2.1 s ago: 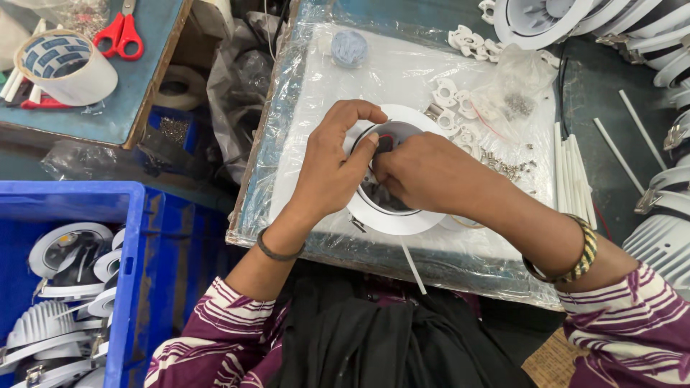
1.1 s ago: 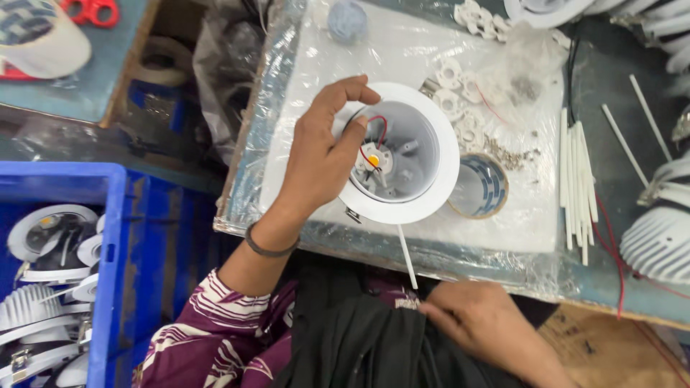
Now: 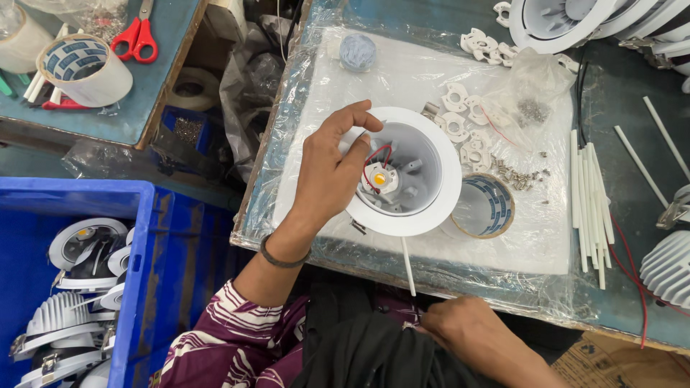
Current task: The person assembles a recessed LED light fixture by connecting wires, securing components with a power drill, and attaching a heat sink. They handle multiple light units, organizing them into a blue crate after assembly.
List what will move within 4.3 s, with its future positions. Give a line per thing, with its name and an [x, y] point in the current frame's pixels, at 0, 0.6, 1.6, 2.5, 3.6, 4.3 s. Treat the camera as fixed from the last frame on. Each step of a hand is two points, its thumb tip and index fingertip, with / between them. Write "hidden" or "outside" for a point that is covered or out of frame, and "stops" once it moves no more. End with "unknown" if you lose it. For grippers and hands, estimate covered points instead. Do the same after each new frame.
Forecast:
white round recessed LED light fixture with sleeved wire: [397, 171] [407, 190] [402, 178] [407, 179] [408, 181] [403, 176]
left hand: [365, 140]/[375, 128] [378, 151]/[390, 127] [377, 138]/[378, 120] [380, 141]/[388, 116] [385, 140]/[396, 119] [386, 133]/[389, 117]
right hand: [423, 336]/[434, 331] [406, 190]/[395, 178] [372, 181]/[384, 164] [388, 176]/[387, 170] [400, 186]/[396, 186] [388, 189]/[385, 180]

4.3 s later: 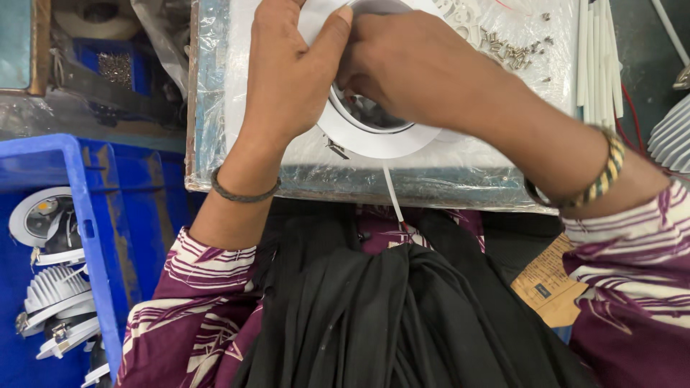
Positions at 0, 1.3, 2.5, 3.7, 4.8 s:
white round recessed LED light fixture with sleeved wire: [375, 73] [370, 87] [366, 92] [385, 82] [380, 98]
left hand: [344, 14]/outside [326, 71]/[329, 25] [325, 64]/[325, 36] [359, 64]/[361, 11] [310, 167]/[314, 142]
right hand: [359, 95]/[355, 83] [464, 208]/[463, 198] [430, 105]/[389, 99] [420, 95]/[397, 76] [395, 160]/[392, 137]

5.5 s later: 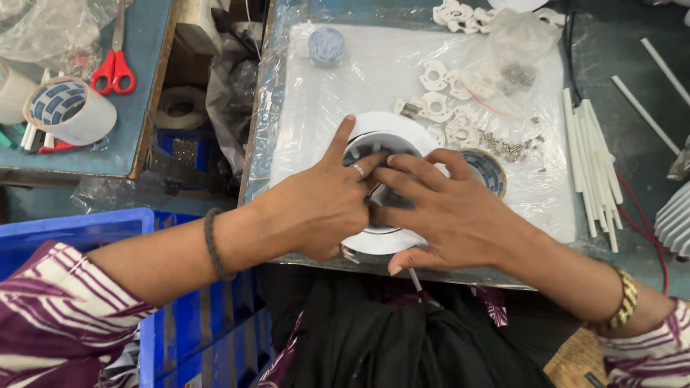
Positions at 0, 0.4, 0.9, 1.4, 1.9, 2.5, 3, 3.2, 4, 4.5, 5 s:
white round recessed LED light fixture with sleeved wire: [383, 181] [382, 182] [382, 182] [382, 180] [388, 181] [394, 179] [384, 165] [385, 163] [375, 179] [374, 184] [379, 185]
left hand: [338, 244]/[340, 212] [337, 247]/[337, 213] [342, 249]/[342, 210] [348, 258]/[347, 196] [353, 283]/[341, 200] [351, 269]/[343, 208] [345, 260]/[346, 197] [343, 252]/[343, 201] [331, 248]/[357, 198] [333, 242]/[352, 204] [338, 235]/[337, 217]
right hand: [391, 273]/[382, 216] [385, 272]/[392, 198] [391, 276]/[395, 203] [380, 267]/[387, 208] [386, 250]/[388, 195] [400, 240]/[393, 187] [402, 229]/[386, 172] [403, 230]/[388, 176] [410, 226]/[381, 186] [416, 226]/[381, 197] [409, 234]/[388, 202]

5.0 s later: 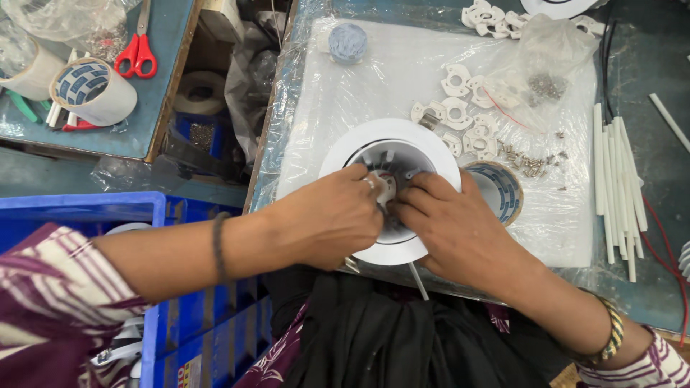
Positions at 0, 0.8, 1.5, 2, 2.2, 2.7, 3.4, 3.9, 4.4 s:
white round recessed LED light fixture with sleeved wire: [390, 190] [390, 189] [382, 179] [389, 177] [391, 183] [392, 190] [387, 190] [394, 188] [377, 173]
left hand: [344, 236]/[345, 218] [338, 243]/[341, 230] [337, 217]/[337, 213] [354, 217]/[362, 196] [341, 227]/[349, 205] [346, 233]/[345, 222] [347, 232]/[334, 229] [355, 235]/[343, 226] [333, 246]/[352, 226]
right hand: [416, 242]/[398, 207] [417, 244]/[391, 210] [472, 281]/[462, 265] [419, 260]/[414, 249] [418, 261]/[426, 256] [410, 276]/[405, 281] [405, 248]/[402, 253] [411, 245]/[404, 247] [404, 227]/[401, 235]

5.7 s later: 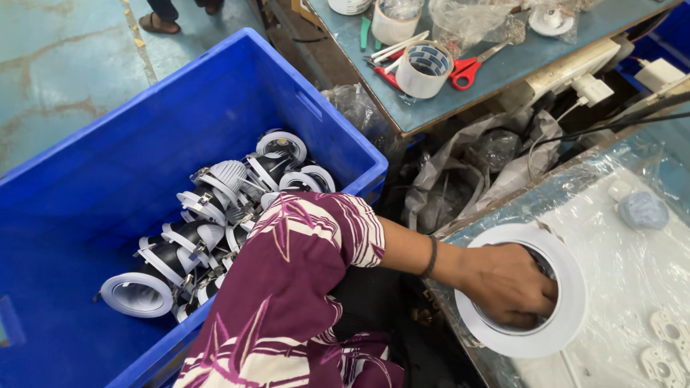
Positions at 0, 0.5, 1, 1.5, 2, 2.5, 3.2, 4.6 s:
white round recessed LED light fixture with sleeved wire: [521, 291] [517, 288] [502, 289] [501, 275] [568, 304] [616, 354] [585, 378] [602, 342]
left hand: [529, 321]/[536, 310] [513, 310]/[537, 307] [496, 308]/[515, 307] [512, 264]/[531, 210] unknown

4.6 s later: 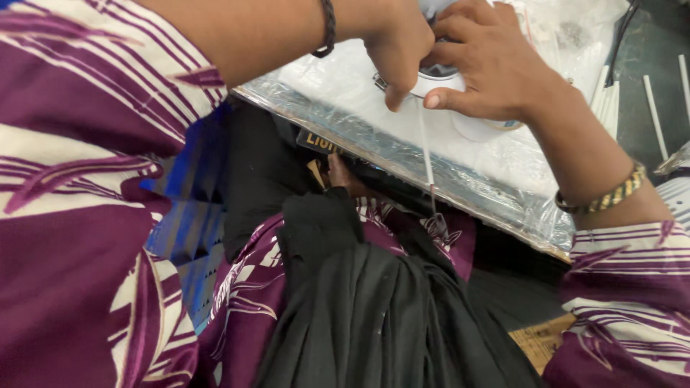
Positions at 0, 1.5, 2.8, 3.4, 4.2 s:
white round recessed LED light fixture with sleeved wire: [433, 48] [420, 78] [421, 76] [413, 71] [407, 67]
left hand: [385, 108]/[381, 72] [367, 131]/[372, 107] [384, 143]/[374, 112] [386, 139]/[382, 91] [376, 146]/[368, 93]
right hand: [422, 110]/[430, 65] [402, 165]/[414, 104] [428, 151]/[449, 93] [435, 145]/[415, 96] [442, 201]/[438, 194]

